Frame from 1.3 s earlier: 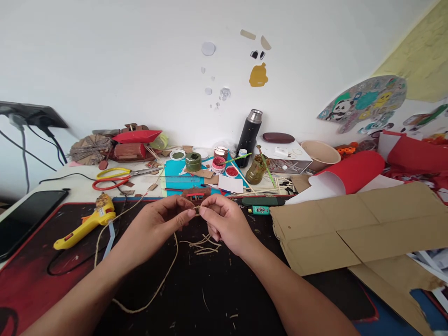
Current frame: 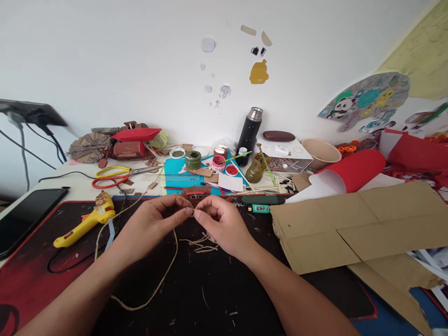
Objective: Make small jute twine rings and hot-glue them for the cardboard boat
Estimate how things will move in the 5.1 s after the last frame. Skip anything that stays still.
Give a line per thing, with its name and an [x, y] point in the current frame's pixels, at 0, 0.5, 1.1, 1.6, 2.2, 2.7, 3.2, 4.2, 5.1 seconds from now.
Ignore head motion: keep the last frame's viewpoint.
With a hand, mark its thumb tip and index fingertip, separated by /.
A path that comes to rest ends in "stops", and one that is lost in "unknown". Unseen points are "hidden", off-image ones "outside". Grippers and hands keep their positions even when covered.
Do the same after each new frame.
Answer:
yellow hot glue gun: [94, 218] [94, 218] [94, 218] [94, 218] [94, 218] [94, 218] [94, 218] [72, 212] [46, 221]
small jute twine ring: [193, 212] [192, 211] [191, 211] [191, 210] [188, 209] [127, 225] [58, 243] hidden hidden
long jute twine length: [146, 304] [146, 304] [146, 304] [146, 304] [146, 304] [146, 304] [146, 304] [110, 287] [54, 267]
left hand: [195, 207]/[191, 215] [193, 205]/[189, 213] [192, 206]/[188, 213] [192, 205]/[186, 211] [190, 203]/[182, 208] [172, 286]/[185, 300] [53, 239]/[66, 244] [50, 239]/[61, 242] outside/[29, 256]
right hand: [192, 213]/[197, 213] [192, 212]/[198, 214] [191, 212]/[197, 214] [195, 207]/[198, 210] [194, 206]/[198, 211] [159, 229]/[170, 232] [113, 253]/[113, 251] [133, 219]/[133, 220] [87, 243]/[88, 225]

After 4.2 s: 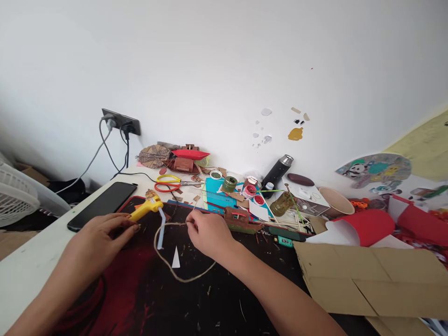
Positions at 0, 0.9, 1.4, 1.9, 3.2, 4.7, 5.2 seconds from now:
yellow hot glue gun: [148, 206] [143, 210] hidden hidden [251, 242] [238, 234] [233, 223]
small jute twine ring: hidden hidden hidden hidden [223, 208] [218, 199] [216, 200]
long jute twine length: [175, 276] [147, 247] [135, 241] [146, 281] [164, 278] stops
left hand: [139, 224]/[137, 228] [129, 236]/[124, 234] unknown
right hand: [191, 224]/[188, 224] [168, 234]/[166, 220] [186, 253]/[182, 254] [190, 252]/[186, 237] [231, 243]/[224, 225] [223, 231]/[207, 233] [218, 222]/[205, 221]

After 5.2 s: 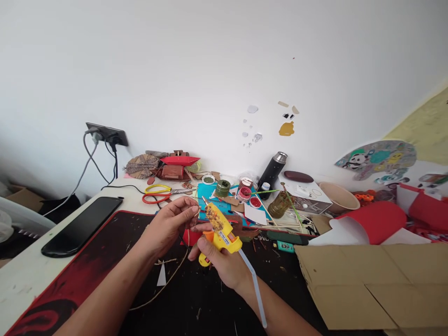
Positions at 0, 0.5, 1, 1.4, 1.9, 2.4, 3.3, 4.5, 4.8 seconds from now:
small jute twine ring: [198, 209] [191, 202] [193, 206] stops
right hand: [198, 236]/[190, 233] [207, 234]/[200, 242] [205, 233]/[201, 245] [205, 233]/[202, 250] [205, 233]/[203, 252] [204, 233]/[203, 253] [205, 234]/[206, 256] stops

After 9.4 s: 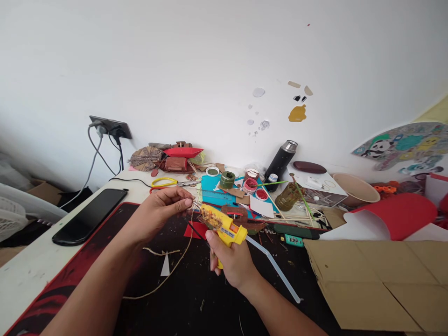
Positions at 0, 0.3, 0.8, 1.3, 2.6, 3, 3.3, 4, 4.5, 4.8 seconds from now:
yellow hot glue gun: [224, 228] [225, 227] [234, 223] [241, 219] [242, 218] [231, 225] [228, 230] stops
small jute twine ring: [194, 202] [194, 202] [194, 211] [201, 243] hidden [183, 191] [193, 199] [195, 203] stops
left hand: [197, 202]/[191, 204] [196, 201]/[191, 205] [198, 207]/[193, 211] [209, 240]/[203, 244] unknown
right hand: [203, 228]/[207, 246] [206, 228]/[209, 247] [226, 217]/[209, 228] [239, 211]/[209, 210] [236, 211]/[208, 214] [224, 222]/[208, 239] [218, 227]/[207, 250] [218, 225]/[211, 252] stops

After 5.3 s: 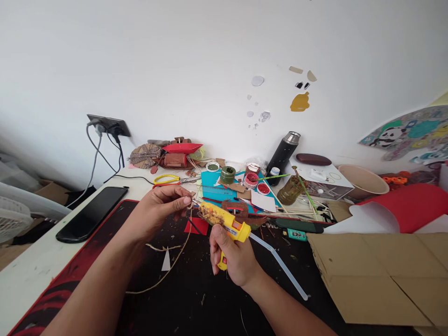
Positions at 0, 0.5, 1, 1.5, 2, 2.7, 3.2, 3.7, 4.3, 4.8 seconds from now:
yellow hot glue gun: [225, 224] [226, 224] [226, 225] [223, 226] [179, 277] [170, 282] stops
small jute twine ring: [193, 200] [193, 200] [192, 199] [178, 186] [175, 187] [207, 219] stops
left hand: [197, 201]/[190, 203] [196, 201]/[189, 203] [197, 200]/[189, 202] [184, 185]/[177, 188] [181, 185]/[172, 189] [214, 215]/[206, 219] [216, 219]/[209, 220] [215, 218]/[210, 218] [213, 216]/[207, 215] [212, 216]/[206, 215]
right hand: [213, 222]/[213, 250] [214, 224]/[213, 251] [214, 223]/[213, 250] [209, 227]/[209, 251] [172, 298]/[187, 268] [209, 222]/[214, 216] [212, 220]/[211, 221] [215, 219]/[213, 224] stops

